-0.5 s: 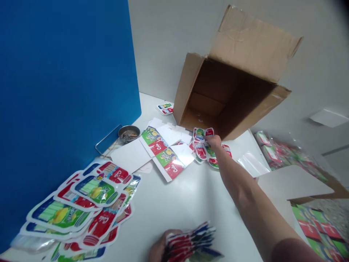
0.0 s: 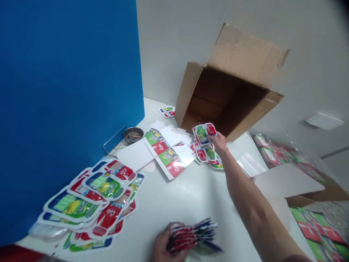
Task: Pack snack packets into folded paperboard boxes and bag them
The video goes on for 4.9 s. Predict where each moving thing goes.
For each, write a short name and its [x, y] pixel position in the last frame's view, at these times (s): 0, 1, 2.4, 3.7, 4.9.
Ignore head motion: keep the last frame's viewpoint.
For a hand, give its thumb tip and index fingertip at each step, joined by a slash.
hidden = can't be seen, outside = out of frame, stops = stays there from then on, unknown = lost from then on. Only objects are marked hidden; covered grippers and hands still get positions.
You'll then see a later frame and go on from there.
stack of red and green snack packets: [192, 237] [201, 233] [195, 227] [195, 226] [203, 231]
red and green snack packet: [204, 133] [201, 211] hidden hidden hidden
red and green snack packet: [206, 154] [206, 154] [212, 164] hidden [200, 205]
left hand: [192, 245]/[187, 231] [197, 239]/[191, 220] [196, 239]/[190, 218] [195, 238]/[189, 219] [202, 245]/[194, 223]
right hand: [208, 136]/[209, 135] [206, 217]/[201, 204] [213, 162]/[214, 160] unknown

